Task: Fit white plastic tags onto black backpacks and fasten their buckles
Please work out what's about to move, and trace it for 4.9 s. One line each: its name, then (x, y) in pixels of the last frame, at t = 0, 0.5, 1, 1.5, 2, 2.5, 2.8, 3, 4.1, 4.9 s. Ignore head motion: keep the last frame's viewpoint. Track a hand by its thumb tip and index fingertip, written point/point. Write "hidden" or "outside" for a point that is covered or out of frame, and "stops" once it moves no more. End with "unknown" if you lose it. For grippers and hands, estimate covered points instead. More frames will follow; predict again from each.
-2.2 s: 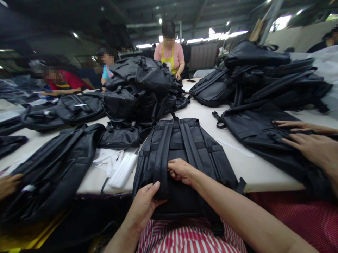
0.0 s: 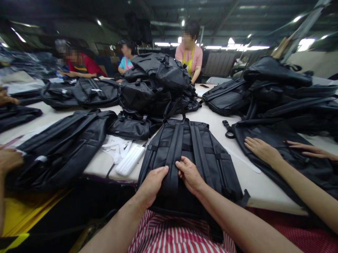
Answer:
white serrated plastic tag: (245, 162) (245, 162) (245, 162) (245, 162) (245, 162) (234, 155) (213, 154) (203, 155) (191, 164) (194, 161)
left hand: (170, 168)/(176, 169) (173, 174)/(176, 173) (176, 175)/(173, 179) (176, 173)/(173, 174) (176, 174)/(177, 174) (175, 172)/(174, 172) (176, 173)/(176, 172) stops
right hand: (176, 163)/(175, 159) (175, 168)/(176, 166) (177, 169)/(177, 167) (192, 160)/(192, 156) (238, 158)/(238, 158) (230, 152)/(230, 154) (211, 151)/(212, 153) (204, 153)/(206, 156) (197, 182)/(188, 171) (193, 162)/(189, 162)

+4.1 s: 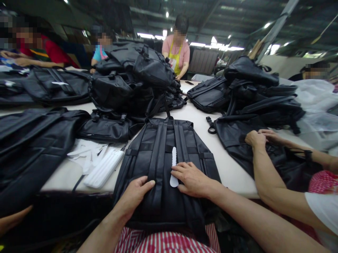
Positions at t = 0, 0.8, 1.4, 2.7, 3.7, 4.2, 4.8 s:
black backpack: (166, 172) (167, 173) (167, 173) (171, 171) (173, 171) (172, 170) (172, 169)
white serrated plastic tag: (174, 168) (175, 167) (177, 168) (172, 178) (155, 178) (145, 178) (145, 177)
left hand: (156, 181)/(159, 180) (155, 181)/(159, 179) (155, 181)/(159, 179) (155, 180)/(158, 178) (153, 179)/(155, 178) (153, 180)/(144, 174) (153, 180)/(148, 179)
right hand: (180, 186)/(171, 175) (174, 166)/(170, 166) (176, 166)/(171, 165) (177, 178)/(176, 175) (163, 180)/(161, 181) (163, 182)/(157, 169) (160, 180)/(155, 168)

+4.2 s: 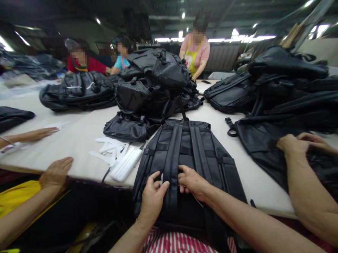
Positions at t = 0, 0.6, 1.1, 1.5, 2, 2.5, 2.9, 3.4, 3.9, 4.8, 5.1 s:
white serrated plastic tag: (162, 177) (163, 176) (161, 176) (160, 176) (181, 181) (161, 178) (162, 179) stops
left hand: (169, 180)/(161, 173) (169, 180)/(165, 178) (169, 180)/(169, 177) (169, 180)/(167, 177) (169, 180)/(167, 177) (169, 181)/(166, 180) (169, 182)/(167, 181) (160, 178)/(161, 182) (160, 182)/(162, 183) (158, 183)/(158, 185) (159, 183)/(159, 184)
right hand: (179, 183)/(173, 169) (176, 180)/(171, 168) (177, 180)/(173, 170) (180, 178)/(174, 167) (194, 192)/(183, 174) (181, 176)/(176, 176) (166, 179)/(163, 181) (165, 178)/(164, 180) (164, 179)/(164, 181) stops

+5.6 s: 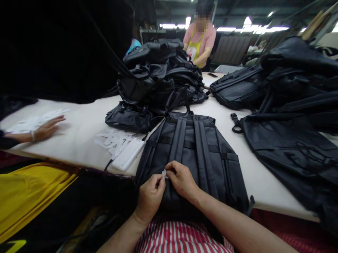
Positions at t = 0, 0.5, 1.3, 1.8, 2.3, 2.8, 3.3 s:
left hand: (164, 179)/(165, 179) (162, 177)/(165, 177) (167, 172)/(163, 175) (166, 170)/(164, 175) (160, 170)/(159, 174) (160, 161)/(158, 166) (158, 163)/(157, 167)
right hand: (169, 172)/(165, 171) (168, 171)/(165, 171) (172, 171)/(166, 166) (169, 170)/(172, 175) (172, 170)/(172, 176) (171, 171)/(172, 177) (169, 169)/(170, 172)

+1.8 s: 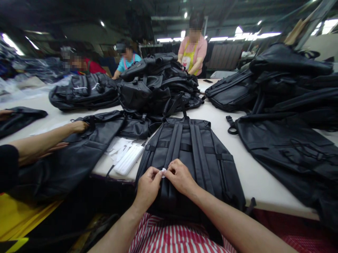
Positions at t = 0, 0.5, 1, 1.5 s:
left hand: (162, 172)/(161, 177) (158, 172)/(157, 176) (157, 164)/(156, 169) (156, 165)/(155, 170)

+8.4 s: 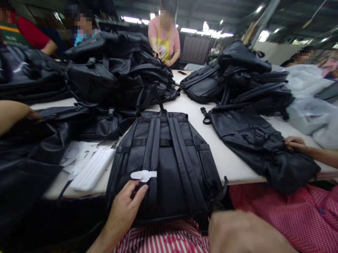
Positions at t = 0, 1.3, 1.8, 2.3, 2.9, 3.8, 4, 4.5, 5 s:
left hand: (147, 187)/(146, 181) (176, 158)/(177, 151) (177, 167)/(179, 165) (186, 185)/(189, 187) (184, 189)/(182, 186) (175, 181)/(180, 182) (175, 175)/(181, 175) (177, 176)/(180, 176) (173, 175)/(175, 177)

